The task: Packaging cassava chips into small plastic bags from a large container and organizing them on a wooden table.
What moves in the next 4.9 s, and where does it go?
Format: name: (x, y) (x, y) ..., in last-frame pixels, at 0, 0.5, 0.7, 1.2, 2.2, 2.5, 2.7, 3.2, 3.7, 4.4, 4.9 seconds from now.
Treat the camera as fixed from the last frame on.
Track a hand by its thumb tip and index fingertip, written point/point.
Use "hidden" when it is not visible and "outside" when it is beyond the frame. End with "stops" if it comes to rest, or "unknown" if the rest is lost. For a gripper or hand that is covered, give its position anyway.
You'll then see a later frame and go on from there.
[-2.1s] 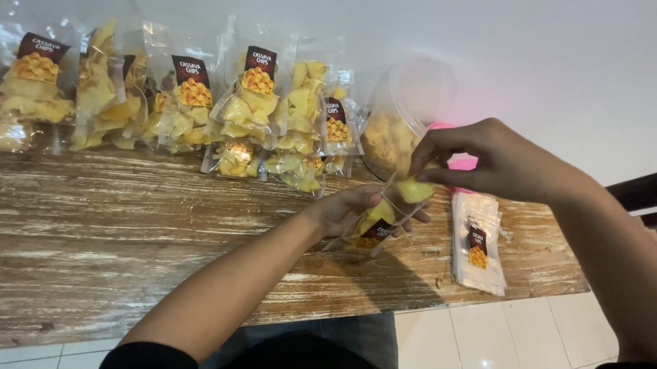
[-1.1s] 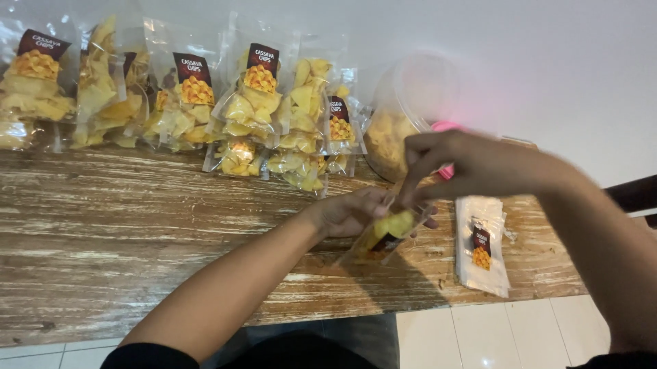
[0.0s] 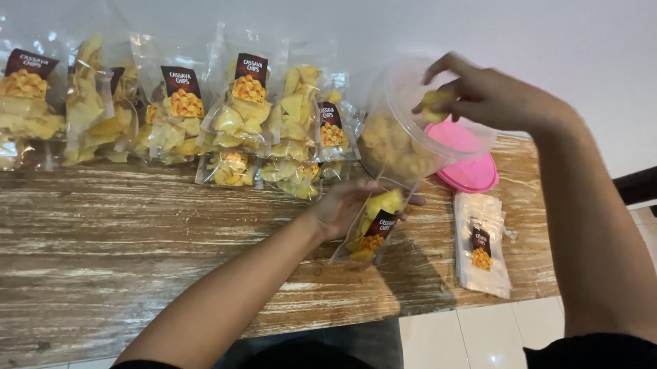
small cassava chips bag: (376, 224) (378, 230) (376, 233) (375, 232) (376, 233) (378, 235) (378, 239) (370, 241) (371, 238) (368, 226) (356, 222)
yellow cassava chip: (435, 105) (407, 191) (410, 194) (405, 205) (411, 203) (411, 211) (403, 218) (384, 218) (381, 212) hidden hidden
left hand: (377, 187)/(416, 187) (379, 204)/(424, 200) (377, 204)/(424, 201) (377, 205)/(426, 200) (377, 208)/(427, 207) (378, 215)/(431, 198) (380, 215)/(431, 214) (382, 205)/(432, 202) (385, 185)/(429, 189) (380, 180)/(383, 182) (347, 174)/(360, 170)
right hand: (450, 99)/(428, 86) (420, 184)/(401, 181) (428, 184)/(408, 177) (426, 199)/(411, 197) (435, 205)/(418, 189) (414, 208)/(403, 201) (406, 213)/(397, 207) (400, 213)/(385, 207) (409, 226)/(378, 200) (394, 191)/(389, 185) (368, 198)/(363, 186)

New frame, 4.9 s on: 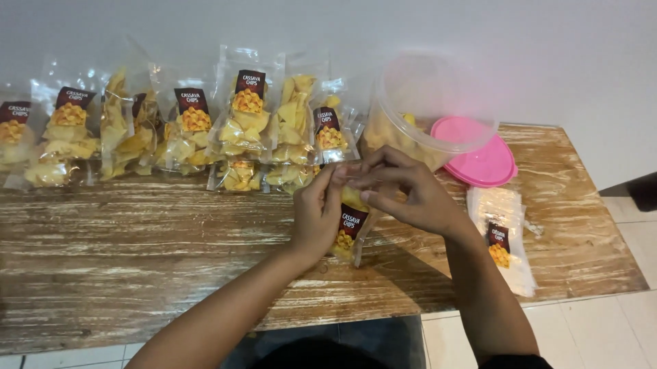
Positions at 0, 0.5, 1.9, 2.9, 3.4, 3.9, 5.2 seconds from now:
small cassava chips bag: (350, 220) (360, 220) (368, 223) (367, 231) (369, 225) (368, 226) (369, 239)
left hand: (339, 174)/(354, 170) (356, 184)/(358, 186) (365, 189)/(360, 183) (375, 193)/(374, 186) (367, 192)/(367, 187) (361, 190)/(361, 189) (370, 198)/(370, 201)
right hand: (359, 197)/(353, 185) (367, 189)/(366, 178) (385, 187)/(393, 192) (375, 198)/(370, 194) (387, 193)/(393, 199) (375, 195)/(375, 192) (376, 206)/(372, 206)

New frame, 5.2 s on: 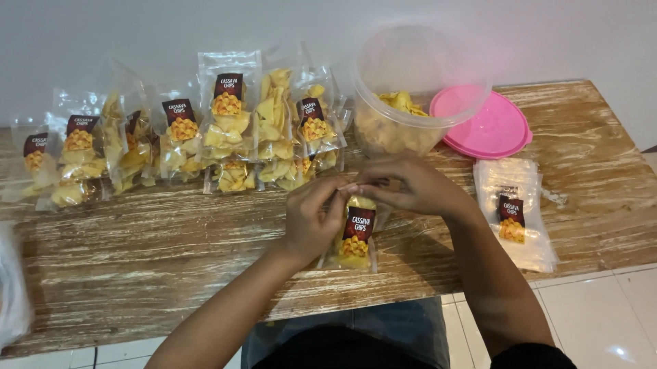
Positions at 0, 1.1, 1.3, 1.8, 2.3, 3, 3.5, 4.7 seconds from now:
small cassava chips bag: (356, 228) (298, 179) (231, 129) (185, 101) (182, 109) stops
clear labelled plastic bag: (511, 214) (511, 214) (511, 214) (511, 214) (511, 214) (507, 214) (528, 216) (317, 198)
left hand: (353, 186)/(354, 189) (262, 129)/(240, 114) (216, 104)/(189, 82) (193, 124)/(175, 102) (282, 166)/(268, 134) (507, 275)/(500, 231) (504, 250)/(510, 222) (323, 183)/(329, 181)
right hand: (358, 193)/(355, 194) (337, 144)/(334, 163) (274, 80)/(278, 104) (214, 79)/(226, 74) (338, 178)/(346, 171) (507, 208)/(516, 166) (552, 193)/(557, 187) (342, 175)/(341, 172)

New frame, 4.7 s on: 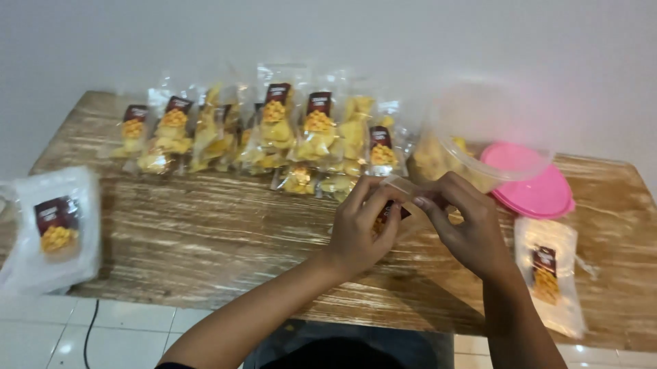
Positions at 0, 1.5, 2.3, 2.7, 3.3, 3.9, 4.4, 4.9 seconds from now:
small cassava chips bag: (276, 111) (276, 111) (276, 111) (275, 111) (221, 105) (189, 100) (189, 104) (179, 103)
clear labelled plastic bag: (392, 213) (521, 274) (495, 257) stops
filled cassava chips bag: (169, 130) (169, 130) (169, 130) (168, 112) (134, 108) (110, 99) hidden hidden
filled cassava chips bag: (212, 128) (212, 128) (212, 128) (206, 115) (171, 115) (144, 109) (136, 120) (134, 117)
filled cassava chips bag: (251, 149) (251, 149) (251, 149) (244, 131) (195, 132) (163, 134) (167, 140) (162, 141)
filled cassava chips bag: (318, 121) (318, 121) (318, 121) (315, 118) (261, 114) (234, 113) (235, 116) (229, 115)
filled cassava chips bag: (355, 128) (355, 128) (355, 128) (352, 116) (301, 111) (276, 108) (277, 111) (271, 110)
filled cassava chips bag: (383, 147) (383, 147) (384, 142) (379, 144) (329, 137) (305, 135) (304, 139) (297, 137)
filled cassava chips bag: (298, 179) (298, 179) (298, 179) (294, 178) (246, 174) (219, 173) (217, 175) (210, 172)
filled cassava chips bag: (338, 188) (338, 188) (338, 188) (349, 186) (306, 183) (281, 179) (276, 182) (271, 180)
left hand: (398, 202)/(406, 201) (485, 287)/(491, 268) (294, 139)/(252, 105) (231, 123)/(185, 97) (188, 118)/(152, 94) (158, 114)/(132, 91) (108, 91)/(76, 82) (103, 82)/(78, 80)
right hand: (415, 198)/(415, 196) (539, 240)/(527, 241) (371, 148)/(403, 124) (346, 150)/(381, 121) (284, 151)/(322, 120) (253, 149)/(296, 119) (262, 153)/(294, 117) (260, 150)/(294, 110)

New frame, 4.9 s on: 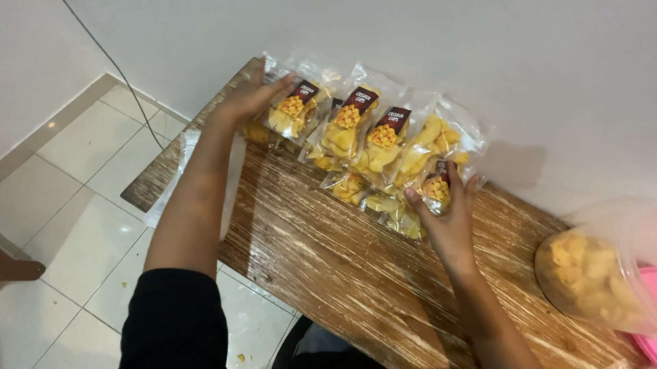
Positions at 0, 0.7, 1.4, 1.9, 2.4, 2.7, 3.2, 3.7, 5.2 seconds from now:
large clear plastic container: (603, 269) (603, 269) (603, 269) (603, 269) (603, 269) (603, 269) (603, 269) (603, 269) outside
filled cassava chips bag: (295, 105) (316, 109) hidden hidden hidden hidden hidden hidden hidden
filled cassava chips bag: (323, 149) (336, 155) hidden hidden hidden hidden hidden hidden hidden
filled cassava chips bag: (394, 212) (410, 219) hidden hidden hidden hidden hidden hidden hidden
left hand: (294, 75)/(264, 56) (344, 39)/outside outside outside outside outside outside outside outside
right hand: (408, 192)/(452, 157) (465, 226)/(504, 192) outside outside outside outside outside outside outside

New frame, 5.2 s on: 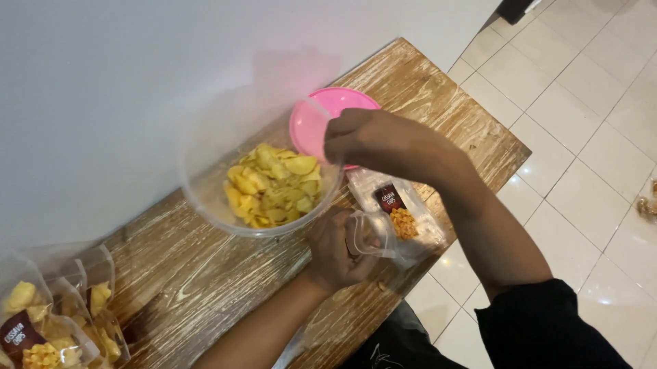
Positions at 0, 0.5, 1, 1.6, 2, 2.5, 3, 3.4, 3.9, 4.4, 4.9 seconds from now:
clear labelled plastic bag: (368, 234) (358, 223) (354, 219) (344, 215) (347, 215) (356, 220) (357, 218) (354, 215) stops
large clear plastic container: (265, 164) (309, 131) stops
yellow cassava chip: hidden hidden hidden hidden (328, 141) (352, 198) (350, 226) (348, 225) stops
left hand: (377, 242)/(357, 222) (367, 232)/(346, 207) (366, 231)/(330, 192) (357, 220)/(320, 185) (359, 222)/(344, 194) (378, 238)/(348, 190) (380, 241)/(346, 193) (378, 243)/(345, 186) (376, 241)/(345, 190) (375, 235)/(339, 193) (378, 234)/(339, 184)
right hand: (339, 168)/(329, 162) (406, 111)/(370, 117) (316, 134)/(293, 133) (337, 146)/(325, 135) (331, 149)/(318, 146) (373, 217)/(349, 219) (325, 140)/(310, 129) (340, 188)/(298, 163) (339, 177)/(306, 158) (349, 172)/(323, 168) (342, 159)/(331, 143)

